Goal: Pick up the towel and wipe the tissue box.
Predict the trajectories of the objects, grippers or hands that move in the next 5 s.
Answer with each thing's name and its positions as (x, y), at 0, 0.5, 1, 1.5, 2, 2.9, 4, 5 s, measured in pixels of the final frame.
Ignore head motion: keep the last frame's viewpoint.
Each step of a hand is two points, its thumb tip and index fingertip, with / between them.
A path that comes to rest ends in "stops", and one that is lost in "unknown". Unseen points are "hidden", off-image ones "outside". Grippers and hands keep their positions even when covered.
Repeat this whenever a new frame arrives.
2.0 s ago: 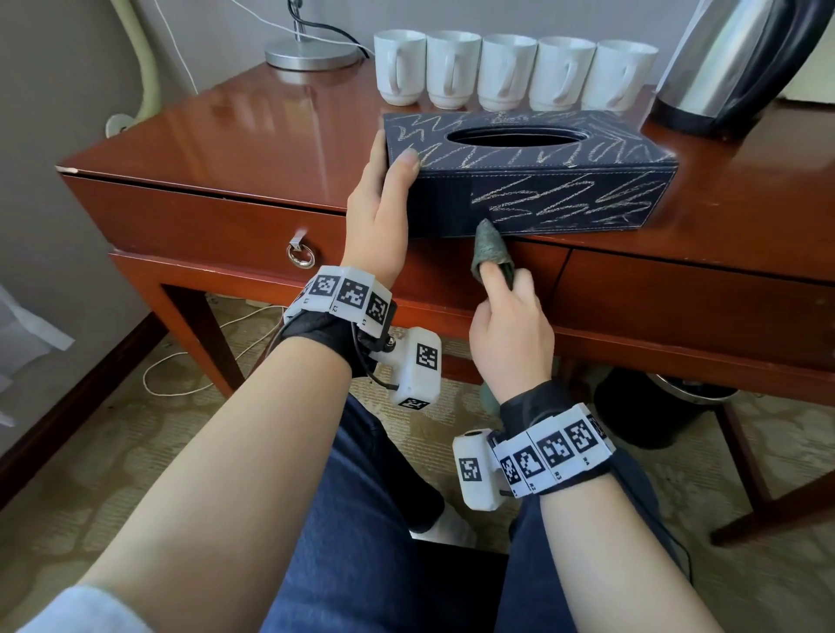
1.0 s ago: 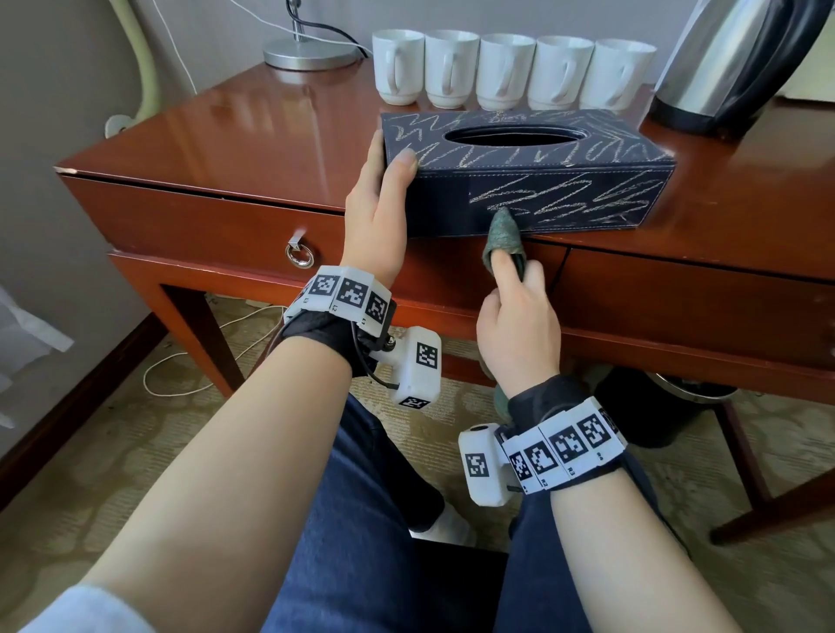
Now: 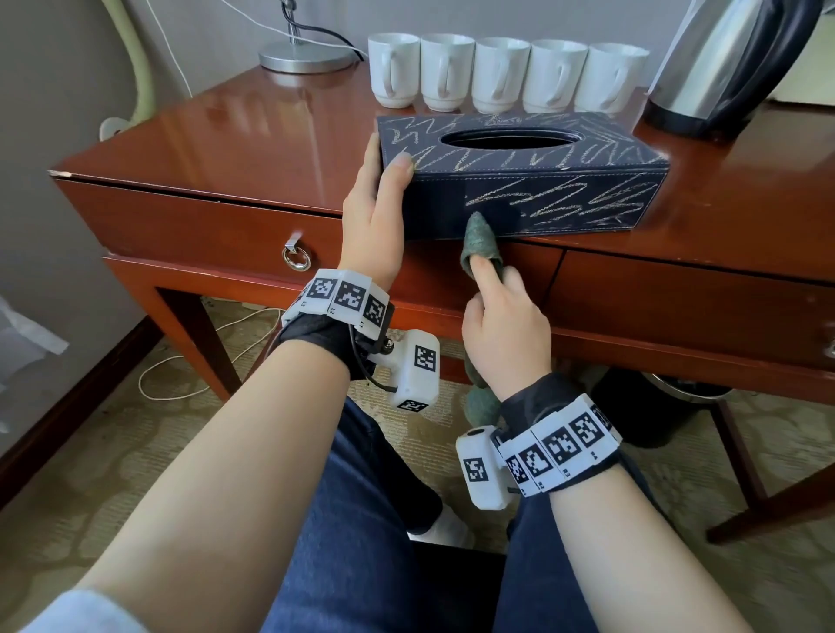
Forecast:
green towel: (479, 244) (487, 254) (495, 239) (487, 228) (477, 210) (493, 207) (527, 207) (523, 229)
right hand: (481, 300)/(468, 259) (486, 306)/(474, 264) (492, 295)/(480, 251) (484, 288)/(472, 242) (476, 274)/(463, 225) (489, 272)/(480, 224) (508, 273)/(510, 219) (502, 288)/(507, 240)

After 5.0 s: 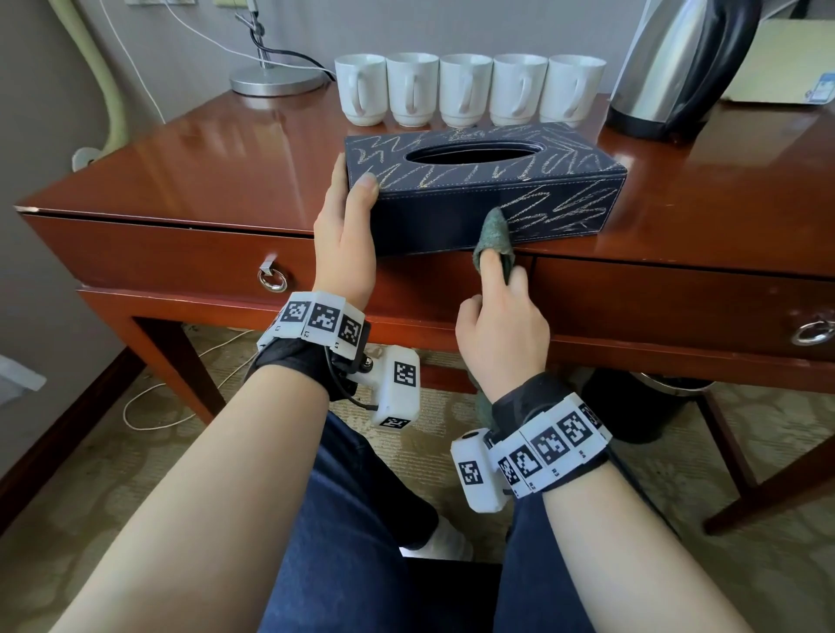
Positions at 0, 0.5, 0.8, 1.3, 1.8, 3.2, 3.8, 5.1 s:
green towel: (493, 239) (494, 249) (474, 257) (484, 262) (486, 262) (468, 245) (459, 246) (510, 229)
left hand: (364, 183)/(352, 156) (362, 184)/(347, 160) (364, 183)/(349, 156) (362, 183)/(347, 157) (359, 186)/(344, 159) (422, 198)/(405, 165) (425, 208)/(400, 167) (387, 171)/(344, 171)
right hand: (477, 298)/(479, 250) (474, 308)/(479, 262) (454, 312)/(459, 271) (461, 313)/(470, 272) (465, 311)/(474, 270) (459, 285)/(456, 261) (453, 290)/(447, 260) (495, 279)/(497, 242)

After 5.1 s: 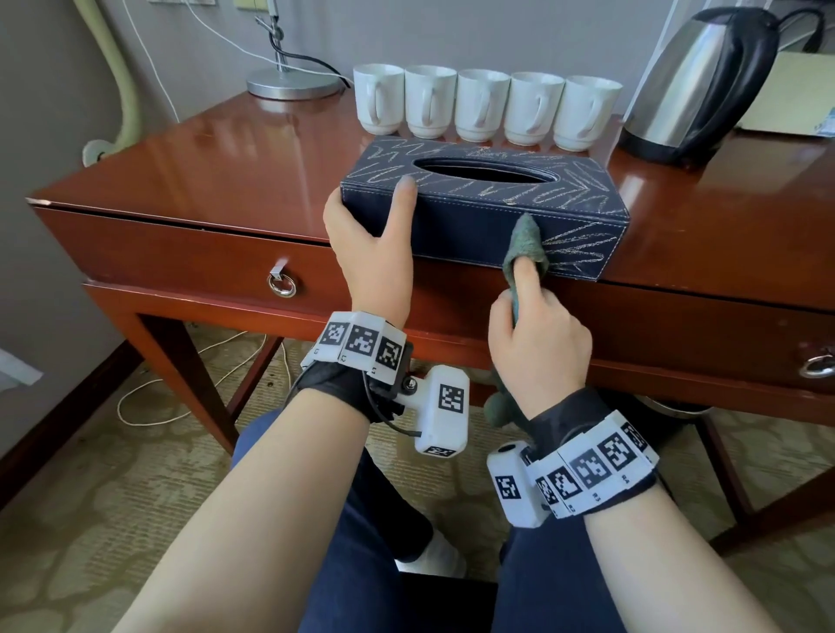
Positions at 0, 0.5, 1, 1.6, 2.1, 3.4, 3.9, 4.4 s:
dark leather tissue box: (485, 204) (484, 203) (484, 204) (484, 204) (482, 204) (470, 195) (456, 196) (454, 195)
green towel: (524, 248) (535, 246) (549, 233) (537, 267) (519, 281) (528, 286) (503, 287) (491, 293)
left hand: (406, 184)/(361, 182) (407, 186)/(367, 181) (408, 182)/(363, 179) (407, 182)/(362, 177) (403, 185)/(358, 181) (464, 175)/(337, 200) (435, 179)/(329, 189) (429, 177)/(329, 187)
right hand: (507, 297)/(511, 260) (514, 297)/(520, 257) (528, 287)/(536, 241) (522, 317)/(522, 277) (513, 331)/(508, 297) (528, 342)/(522, 305) (515, 332)/(496, 301) (493, 355)/(480, 317)

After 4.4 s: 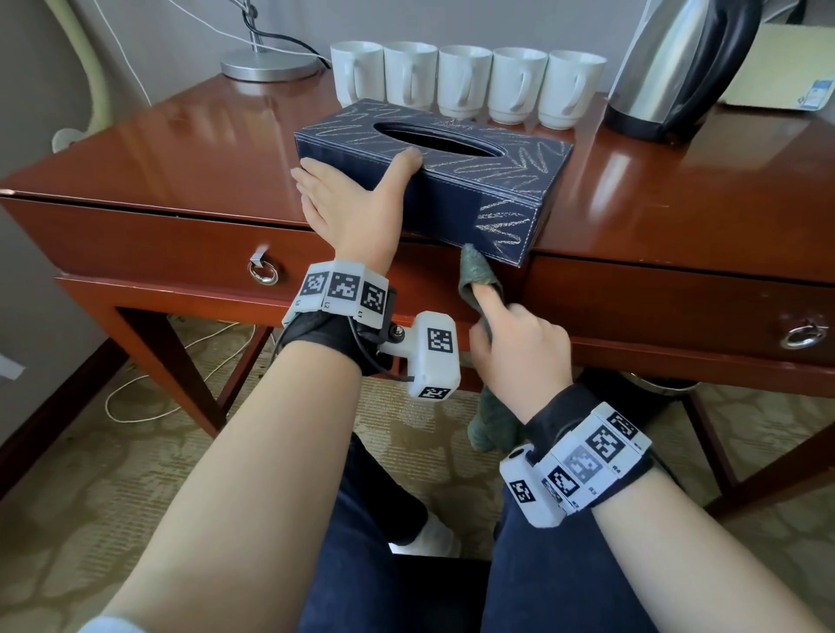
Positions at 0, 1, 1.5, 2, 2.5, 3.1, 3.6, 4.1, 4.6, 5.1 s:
green towel: (476, 274) (497, 271) (508, 277) (517, 264) (519, 236) (526, 235) (533, 229) (492, 249) (474, 245) (511, 275)
left hand: (409, 155)/(307, 169) (407, 156)/(307, 168) (406, 155)/(308, 167) (406, 155)/(309, 168) (406, 155)/(308, 166) (406, 155)/(308, 167) (407, 156)/(309, 168) (407, 155)/(309, 166) (407, 156)/(309, 166) (404, 153)/(327, 158)
right hand: (480, 336)/(466, 299) (502, 324)/(490, 288) (513, 323)/(501, 291) (519, 314)/(510, 276) (525, 293)/(516, 247) (530, 286)/(519, 245) (531, 281)/(525, 234) (510, 301)/(483, 249) (492, 291)/(466, 231) (508, 322)/(498, 290)

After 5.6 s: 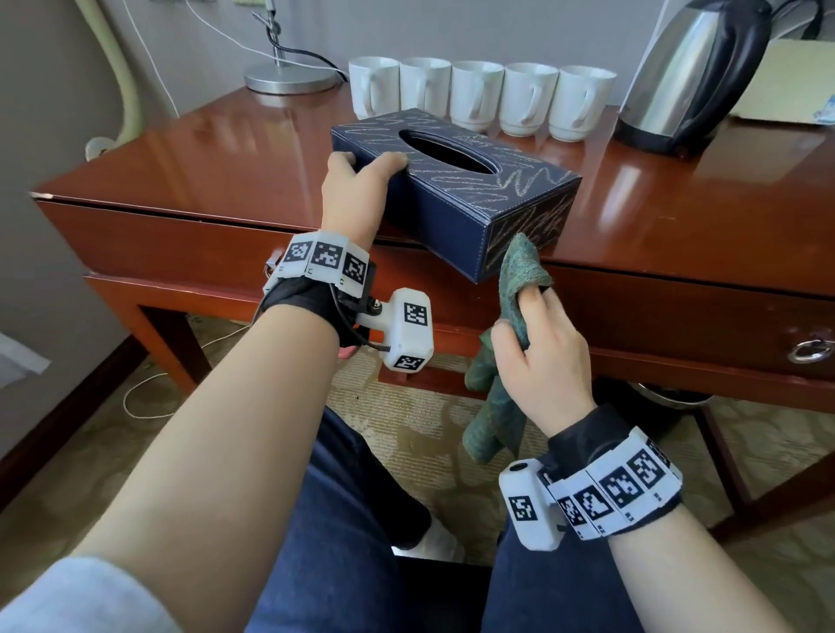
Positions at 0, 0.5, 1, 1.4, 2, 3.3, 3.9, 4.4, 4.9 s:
green towel: (519, 277) (505, 269) (483, 245) (482, 237) (463, 237) (470, 266) (455, 273) (455, 267) (461, 269)
left hand: (398, 161)/(368, 161) (414, 125)/(385, 150) (468, 175)/(411, 146) (442, 192)/(430, 167) (450, 178)/(438, 151) (447, 181)/(431, 154) (449, 184)/(433, 159) (447, 190)/(432, 164) (441, 190)/(432, 164)
right hand: (500, 319)/(503, 290) (485, 304)/(489, 262) (474, 286)/(464, 257) (475, 287)/(461, 250) (462, 290)/(446, 251) (470, 317)/(456, 277) (449, 322)/(438, 279) (450, 317)/(439, 276) (457, 317)/(446, 279)

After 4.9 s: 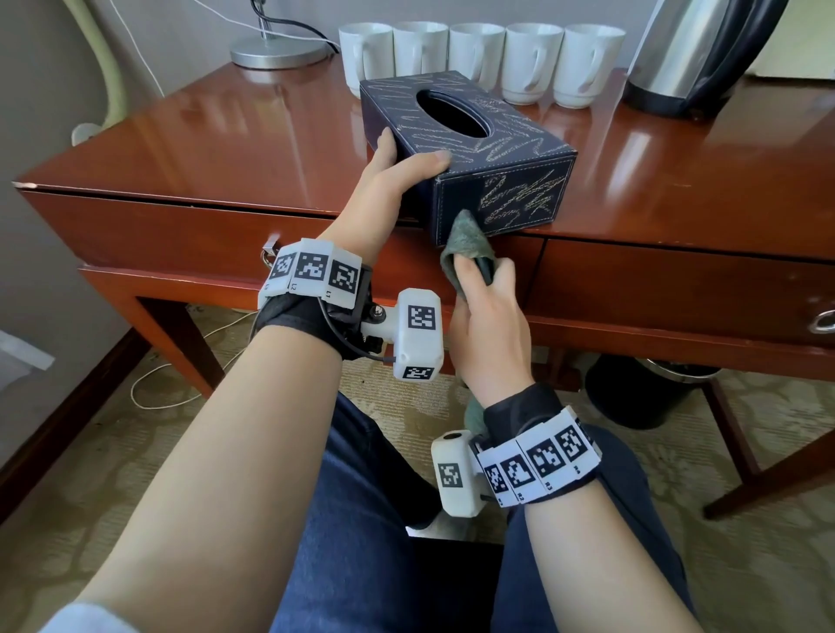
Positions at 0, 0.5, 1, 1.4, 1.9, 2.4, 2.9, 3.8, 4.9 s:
green towel: (466, 247) (471, 257) (482, 262) (477, 261) (490, 262) (496, 264) (521, 255) (538, 251) (561, 207)
right hand: (463, 298)/(451, 258) (471, 307)/(457, 267) (482, 311)/(467, 274) (478, 311)/(463, 278) (488, 311)/(476, 276) (498, 312)/(481, 278) (516, 299)/(506, 261) (530, 292)/(523, 255) (538, 255)/(540, 213)

